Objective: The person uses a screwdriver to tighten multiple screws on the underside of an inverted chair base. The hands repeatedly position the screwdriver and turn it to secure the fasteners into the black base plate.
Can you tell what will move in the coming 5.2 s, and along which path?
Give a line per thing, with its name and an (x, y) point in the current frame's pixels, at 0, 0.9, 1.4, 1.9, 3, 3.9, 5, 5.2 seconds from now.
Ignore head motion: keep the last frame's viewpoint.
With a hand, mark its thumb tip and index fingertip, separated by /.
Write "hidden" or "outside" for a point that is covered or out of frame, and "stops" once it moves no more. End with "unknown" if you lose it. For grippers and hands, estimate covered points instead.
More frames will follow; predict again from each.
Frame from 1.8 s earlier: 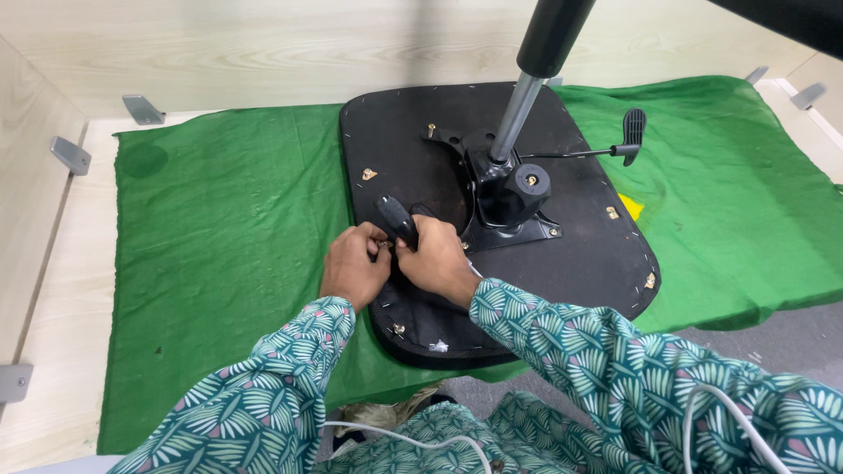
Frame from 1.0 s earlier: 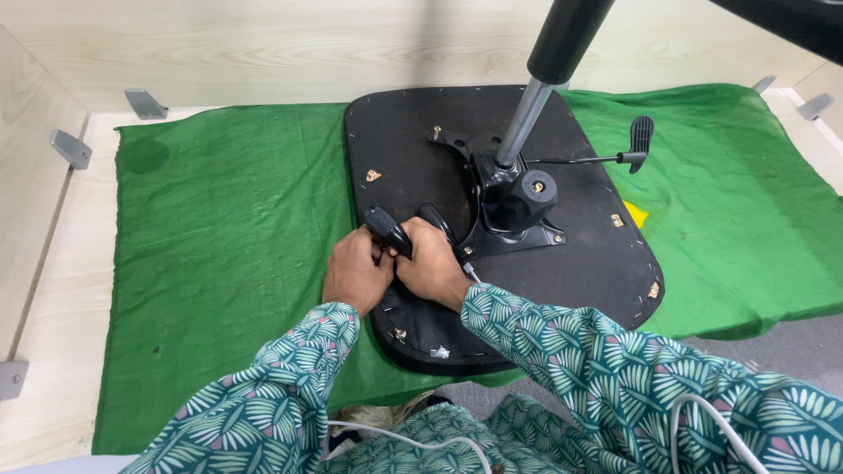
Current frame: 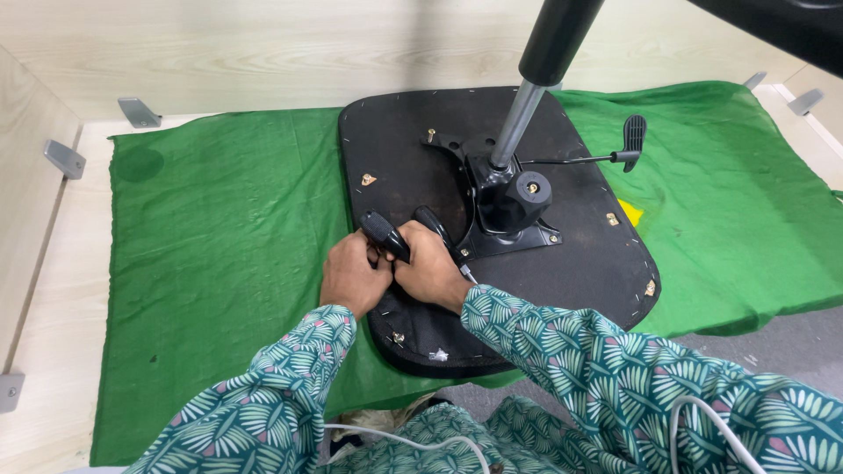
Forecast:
short black-handled screwdriver with silver shaft: (395, 245) (396, 245) (397, 245) (408, 239) (430, 281) (414, 299) (409, 286) (418, 296)
left hand: (386, 256)/(377, 252) (390, 252)/(381, 248) (392, 255)/(380, 252) (389, 265)/(385, 245) (406, 352)/(400, 336) stops
right hand: (399, 264)/(393, 257) (400, 263)/(394, 257) (398, 262)/(393, 255) (399, 259)/(401, 256) (407, 303)/(409, 295) (397, 326)/(388, 305) (387, 318)/(380, 300) (380, 318)/(400, 311)

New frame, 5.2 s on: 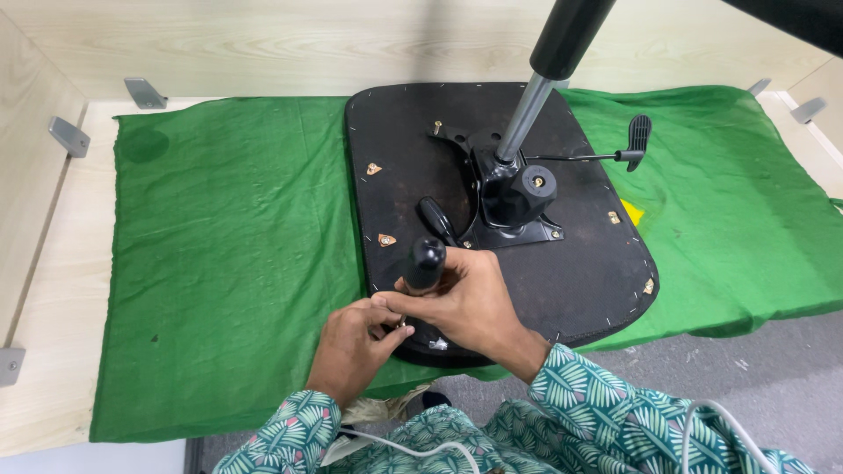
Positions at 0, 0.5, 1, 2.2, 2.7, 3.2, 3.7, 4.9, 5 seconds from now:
short black-handled screwdriver with silver shaft: (421, 276) (406, 284) (400, 290) (405, 289) (404, 290) (412, 271) (420, 246) (401, 289) (397, 286)
right hand: (384, 297)/(403, 291) (396, 318)/(418, 308) (391, 329)/(409, 315) (394, 329)/(407, 317) (393, 326)/(410, 316) (399, 289)/(402, 294) (391, 260)/(408, 260) (382, 319)/(383, 302) (377, 320)/(383, 304)

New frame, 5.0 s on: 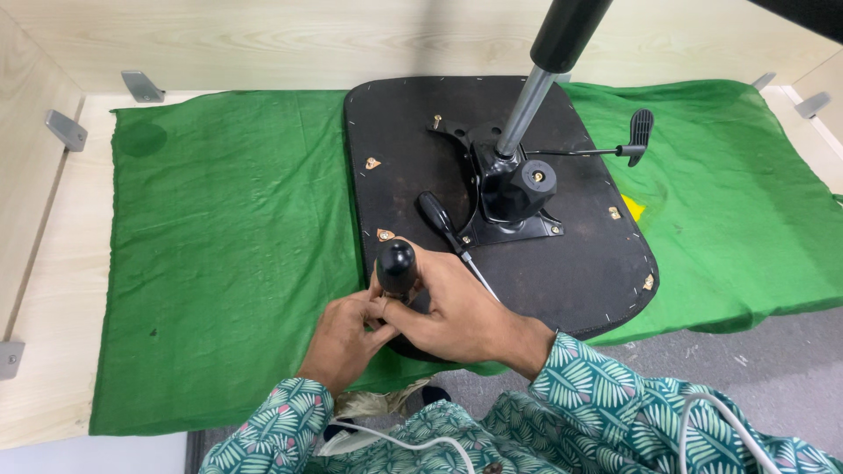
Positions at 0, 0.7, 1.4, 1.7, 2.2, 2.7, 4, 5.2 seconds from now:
short black-handled screwdriver with silver shaft: (395, 278) (384, 273) (420, 238) (427, 258) (430, 268) stops
long black-handled screwdriver: (452, 237) (452, 237) (452, 237) (452, 237) (449, 213) (459, 205) (426, 124) (413, 118)
left hand: (400, 328)/(398, 314) (401, 330)/(396, 317) (411, 297)/(398, 300) (394, 260)/(378, 246) (393, 251)/(387, 226) (393, 239)/(390, 233) (389, 237)/(387, 227) (392, 235)/(383, 231)
right hand: (375, 310)/(380, 295) (377, 310)/(371, 288) (408, 263)/(424, 243) (418, 284)/(434, 260) (430, 237)/(451, 238) (452, 228)/(457, 209) (409, 150)/(448, 102) (395, 164)/(401, 143)

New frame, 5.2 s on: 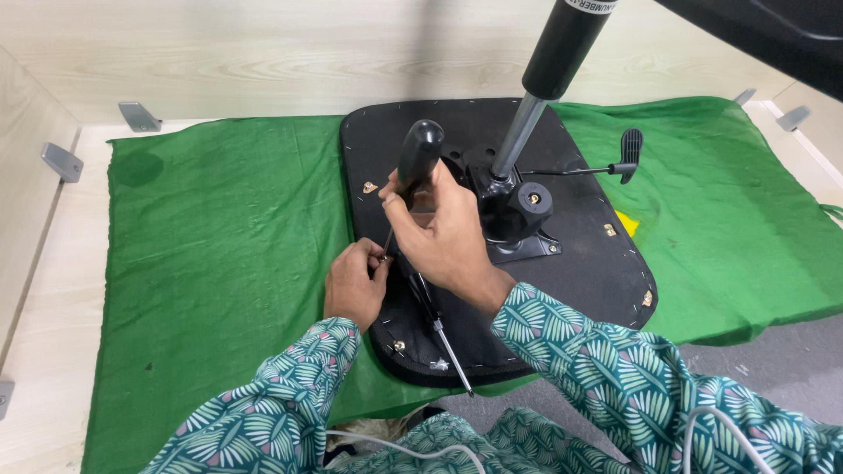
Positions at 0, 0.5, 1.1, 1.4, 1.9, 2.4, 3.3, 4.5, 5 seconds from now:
long black-handled screwdriver: (410, 179) (406, 190) (400, 235) (402, 236) (402, 237) (404, 240) (432, 211) (448, 264) (451, 301)
left hand: (388, 261)/(379, 258) (387, 262)/(379, 257) (385, 263)/(378, 255) (393, 266)/(383, 258) (389, 268)/(382, 259) (386, 267)/(381, 255) (388, 317)/(390, 286) (402, 365)/(395, 331) (408, 358)/(402, 343)
right hand: (390, 196)/(396, 175) (390, 210)/(402, 198) (391, 252)/(401, 246) (390, 253)/(404, 248) (391, 251)/(402, 248) (390, 261)/(408, 250) (410, 229)/(431, 213) (415, 252)/(422, 238) (415, 289)/(433, 270)

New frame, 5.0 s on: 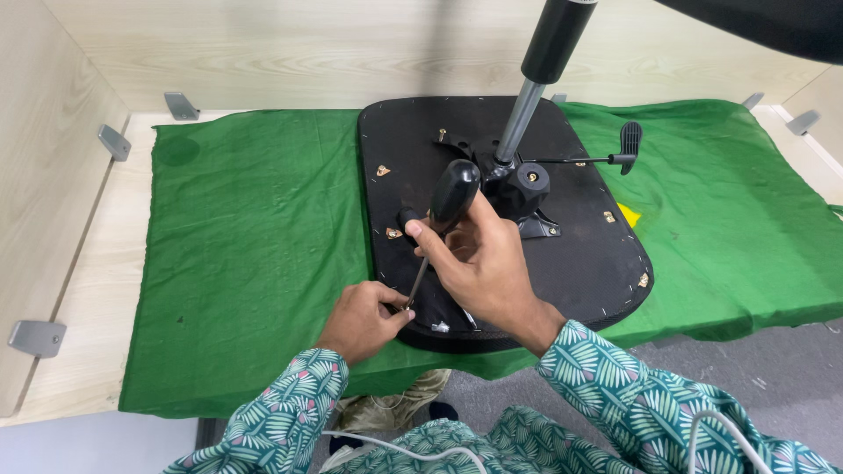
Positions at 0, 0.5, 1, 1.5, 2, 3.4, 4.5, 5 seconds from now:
long black-handled screwdriver: (441, 221) (432, 247) (451, 240) (454, 237) (454, 226) (463, 227) (461, 232) (478, 218)
right hand: (415, 231)/(432, 218) (410, 265)/(418, 227) (425, 252)/(440, 218) (430, 242)/(438, 227) (425, 237)/(444, 217) (440, 235)/(452, 210) (439, 246)/(454, 225) (458, 231)/(474, 188)

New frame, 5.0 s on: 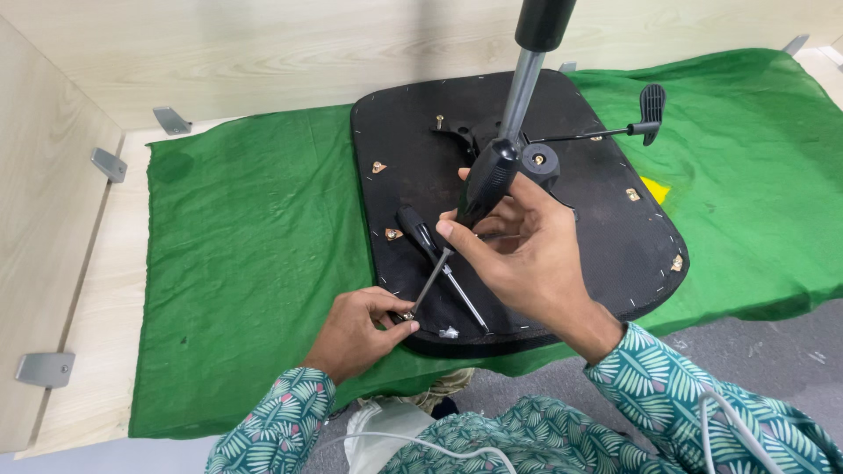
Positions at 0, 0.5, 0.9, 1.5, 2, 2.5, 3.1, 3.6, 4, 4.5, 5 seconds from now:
long black-handled screwdriver: (470, 213) (459, 220) (447, 245) (441, 250) (457, 227) (443, 242) (433, 249) (419, 241) (404, 289) (415, 285) (416, 282)
right hand: (448, 230)/(464, 179) (433, 233)/(453, 200) (422, 258)/(446, 223) (422, 272)/(421, 224) (428, 242)/(452, 219) (417, 260)/(441, 227) (417, 274)/(400, 231) (419, 276)/(429, 270) (411, 308)/(415, 302) (419, 305)/(419, 299) (415, 298)/(416, 297)

